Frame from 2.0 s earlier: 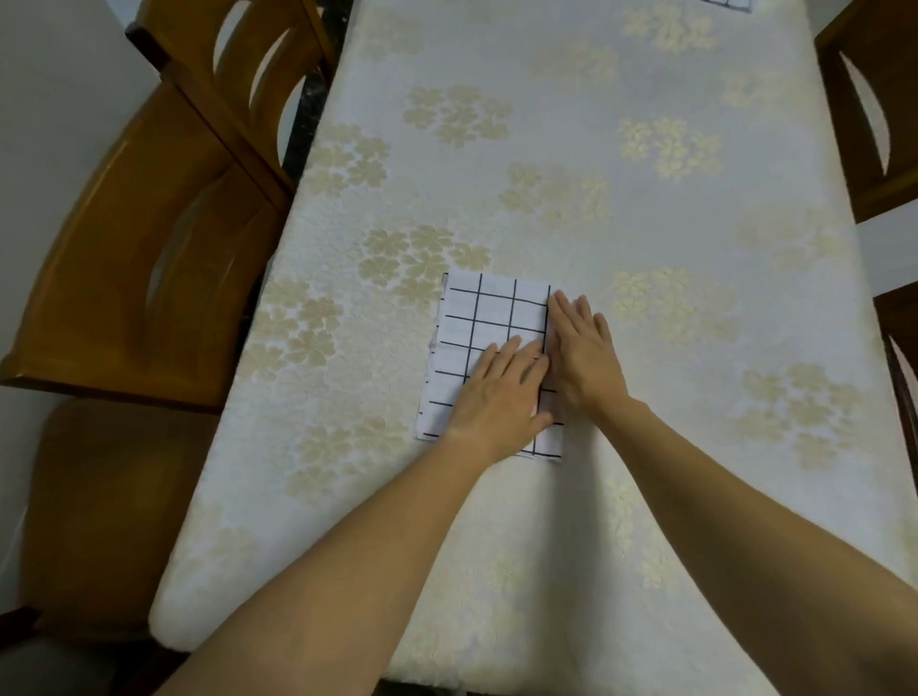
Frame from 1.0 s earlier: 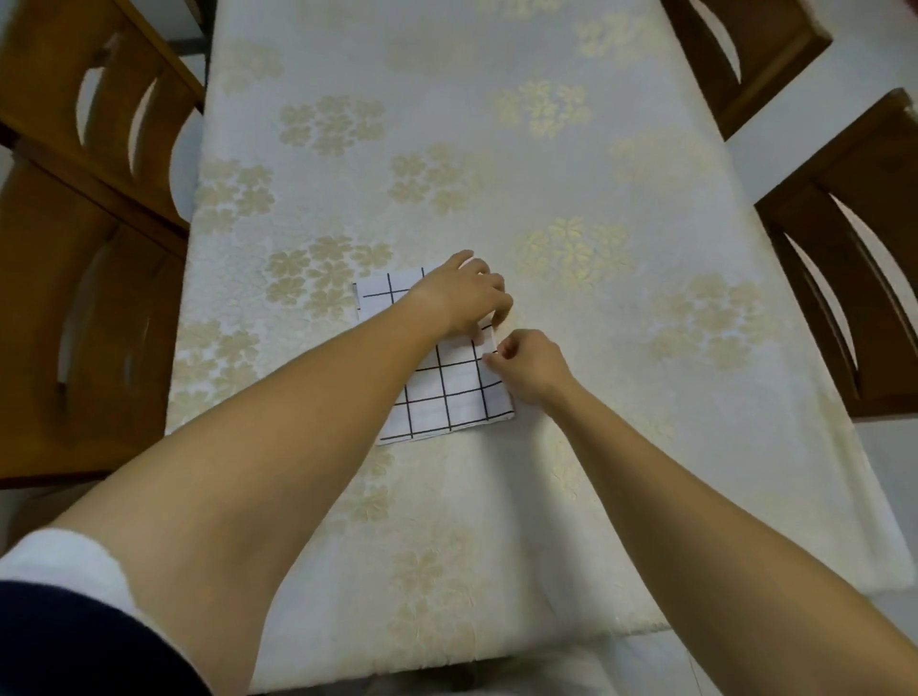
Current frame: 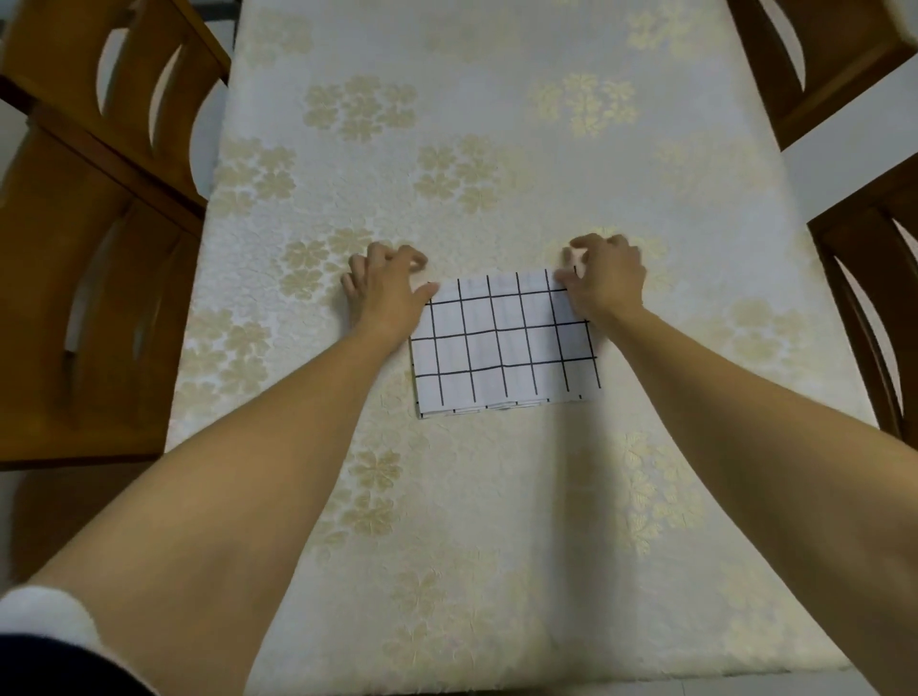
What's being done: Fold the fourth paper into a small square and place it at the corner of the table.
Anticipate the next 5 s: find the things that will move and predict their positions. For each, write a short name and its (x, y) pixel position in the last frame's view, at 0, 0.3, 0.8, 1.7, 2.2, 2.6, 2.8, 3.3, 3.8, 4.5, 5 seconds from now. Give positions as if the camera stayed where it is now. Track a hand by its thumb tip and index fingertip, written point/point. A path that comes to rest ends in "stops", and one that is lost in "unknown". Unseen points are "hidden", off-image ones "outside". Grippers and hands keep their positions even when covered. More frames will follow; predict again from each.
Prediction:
white grid-patterned folded paper: (502, 342) (501, 339) (497, 340) (495, 341) (500, 340) (506, 338) (504, 337) (506, 340) (496, 339) (456, 345) (460, 350)
left hand: (433, 283)/(419, 268) (479, 325)/(468, 281) (448, 327)/(424, 279) (429, 338)/(388, 292) (454, 329)/(434, 281) (500, 333)/(482, 281) (505, 341)/(482, 285) (507, 342)/(484, 285) (500, 338)/(483, 285) (410, 273)/(428, 291) (414, 314)/(409, 316)
right hand: (565, 268)/(575, 248) (483, 321)/(482, 283) (538, 322)/(563, 276) (554, 328)/(585, 279) (538, 308)/(560, 265) (549, 302)/(590, 264) (555, 310)/(607, 290) (568, 323)/(587, 328) (561, 307)/(559, 286) (455, 325)/(462, 286) (473, 358)/(480, 330)

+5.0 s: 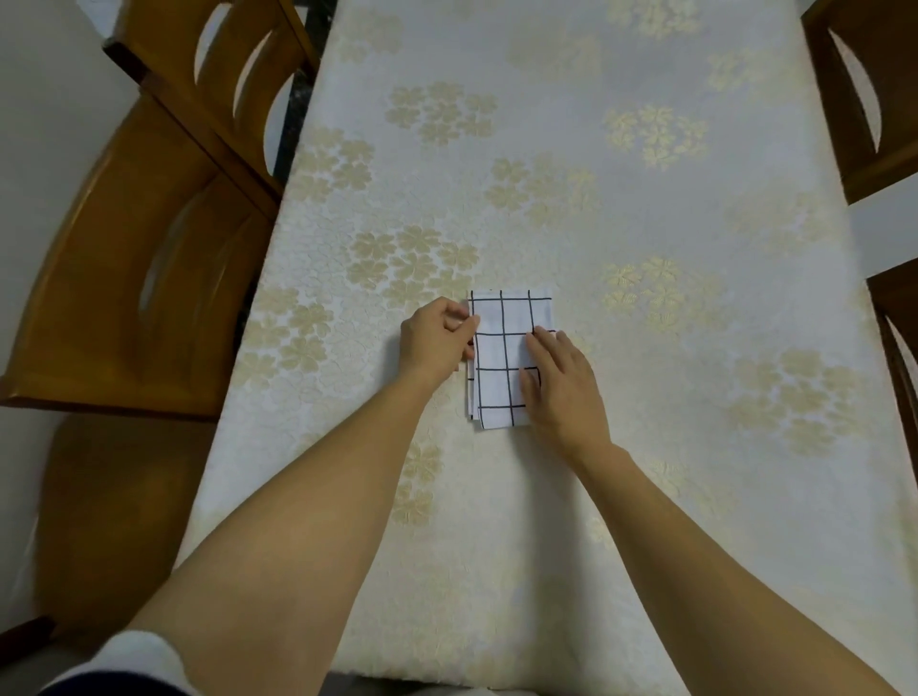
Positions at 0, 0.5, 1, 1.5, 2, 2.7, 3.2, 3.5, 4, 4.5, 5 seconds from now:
white grid-patterned folded paper: (512, 359) (513, 356) (510, 359) (511, 326) (531, 347) (532, 347) (527, 348) (529, 348) (532, 347) (529, 348) (527, 368)
left hand: (473, 318)/(467, 319) (487, 292)/(475, 283) (526, 294)/(500, 302) (455, 302)/(454, 311) (470, 321)/(455, 309) (497, 354)/(497, 305) (498, 351)/(487, 303) (470, 349)/(452, 302) (496, 333)/(491, 289) (491, 337)/(469, 298) (479, 337)/(478, 332)
right hand: (527, 368)/(533, 342) (524, 380)/(540, 343) (530, 375)/(542, 342) (529, 373)/(550, 332) (524, 370)/(542, 328) (498, 350)/(523, 307) (518, 344)/(544, 303) (551, 335)/(586, 295) (509, 339)/(527, 297) (556, 330)/(574, 310) (540, 338)/(547, 343)

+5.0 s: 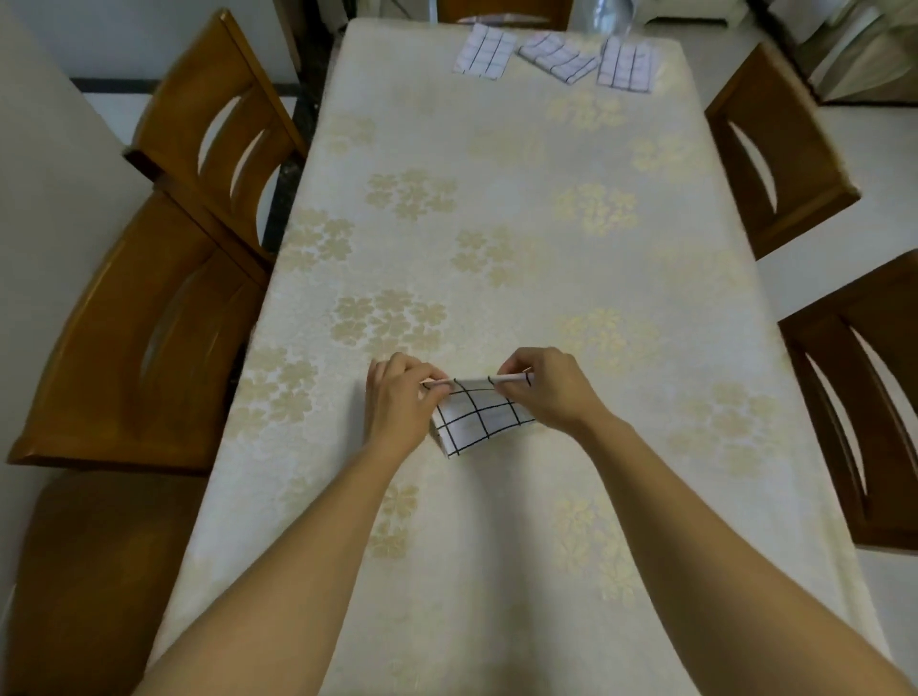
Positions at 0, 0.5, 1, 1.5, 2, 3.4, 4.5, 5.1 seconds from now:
white grid-patterned folded paper: (488, 409) (595, 428) (791, 555) outside outside outside outside outside
left hand: (447, 384)/(445, 380) (503, 343)/(505, 359) (675, 503)/(683, 508) outside outside outside outside outside
right hand: (496, 382)/(502, 386) (679, 405)/(664, 419) outside/(905, 532) outside outside outside outside outside

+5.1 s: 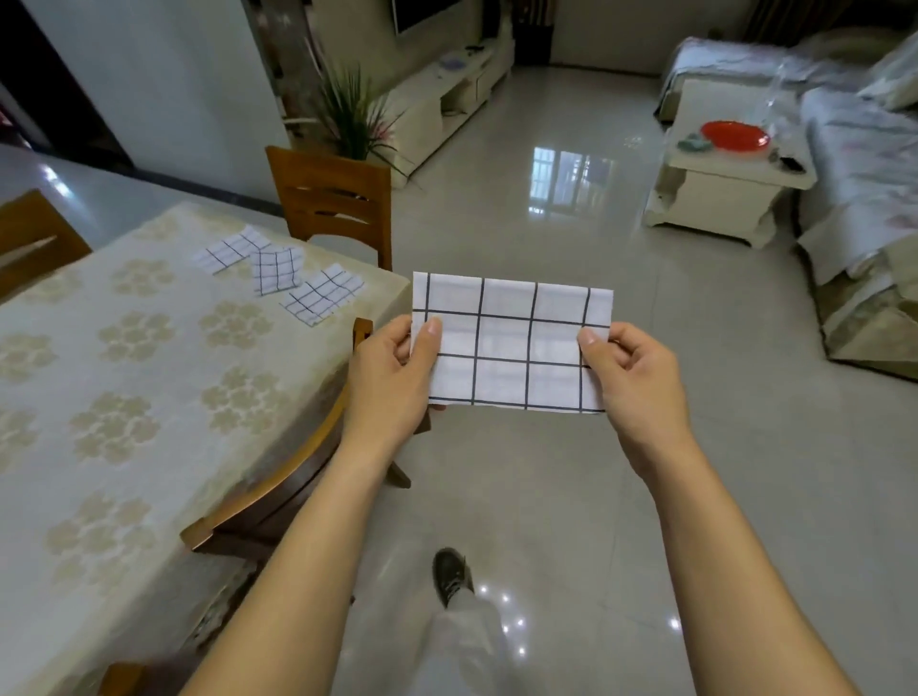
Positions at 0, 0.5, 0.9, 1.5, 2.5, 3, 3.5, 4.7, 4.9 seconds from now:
white grid-patterned folded paper: (509, 343) (533, 190) (503, 134) (471, 77) (321, 38) (238, 45) (170, 76) (147, 191) (170, 222)
left hand: (433, 321)/(449, 323) (478, 158)/(489, 165) (474, 106)/(477, 101) (451, 57)/(449, 59) (306, 23)/(305, 25) (231, 33)/(228, 38) (165, 61)/(162, 65) (162, 173)/(170, 182) (186, 208)/(191, 216)
right hand: (587, 336)/(577, 348) (578, 170)/(570, 172) (539, 115)/(535, 112) (497, 47)/(492, 48) (329, 19)/(327, 18) (236, 21)/(235, 19) (164, 55)/(162, 53) (119, 180)/(122, 175) (143, 215)/(136, 202)

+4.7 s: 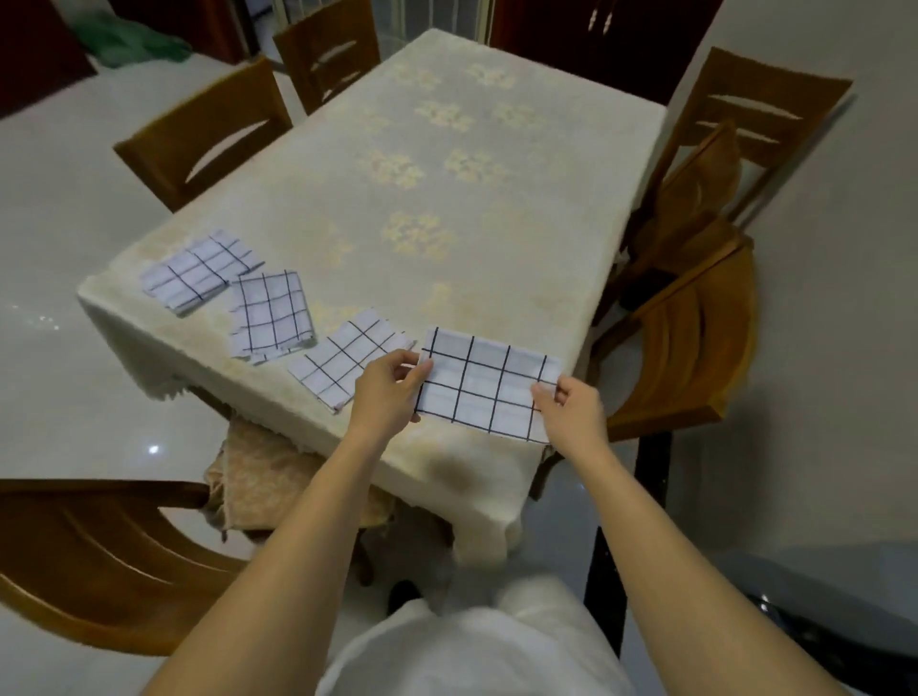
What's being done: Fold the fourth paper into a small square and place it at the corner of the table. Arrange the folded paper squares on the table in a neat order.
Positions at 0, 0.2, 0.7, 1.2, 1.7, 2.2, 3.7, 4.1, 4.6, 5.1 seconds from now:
white grid-patterned folded paper: (486, 385) (474, 407) (471, 410) stops
left hand: (428, 356)/(426, 367) (421, 382)/(419, 387) (421, 397)/(401, 378) (451, 406)/(428, 376) (357, 415)/(353, 422) (54, 511)/(60, 507) outside (38, 215)/(61, 214) (209, 239)/(242, 225) (230, 250)/(220, 233)
right hand: (537, 384)/(550, 410) (519, 408)/(536, 419) (517, 398)/(535, 374) (491, 413)/(505, 370) (407, 393)/(406, 384) (125, 477)/(143, 473) (1, 278)/(22, 290) (113, 241)/(131, 242) (201, 284)/(222, 306) (216, 291)/(215, 304)

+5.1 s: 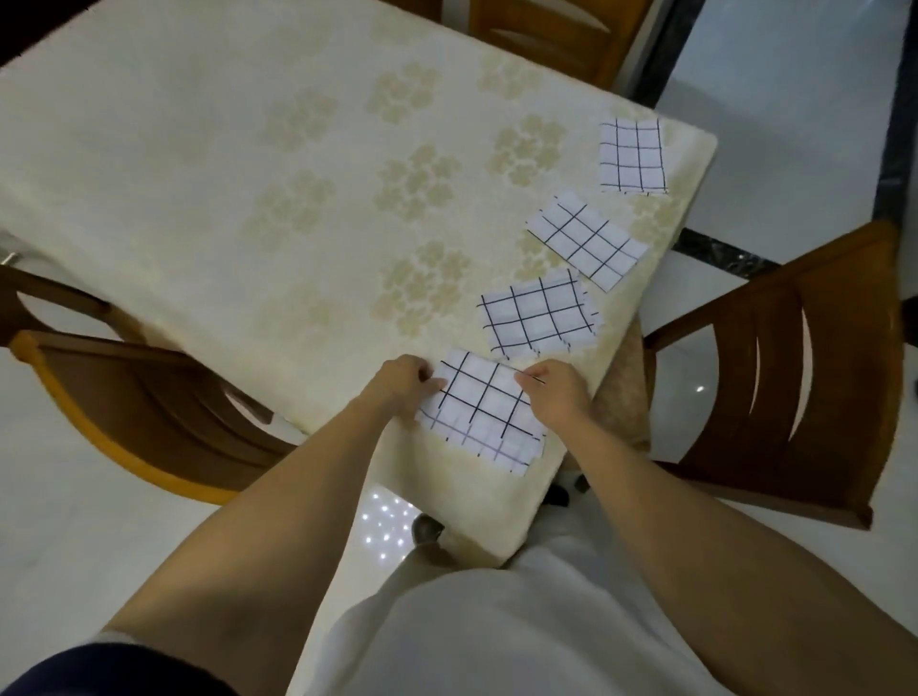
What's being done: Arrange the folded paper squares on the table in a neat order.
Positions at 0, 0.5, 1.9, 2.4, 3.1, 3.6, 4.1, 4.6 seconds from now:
white grid-patterned folded paper: (538, 314) (538, 314) (528, 315) (516, 316) (515, 330) (519, 328) stops
left hand: (443, 378)/(420, 389) (443, 385)/(415, 390) (495, 300)/(484, 287) (482, 275)/(474, 273) (479, 282)/(473, 281) (486, 274)/(473, 272) (518, 307)/(518, 273) (510, 278)/(501, 248)
right hand: (521, 371)/(528, 380) (514, 380)/(519, 385) (524, 299)/(524, 267) (537, 296)/(560, 302) (556, 300)/(568, 310) (563, 300)/(581, 301) (525, 322)/(550, 291) (572, 306)/(604, 284)

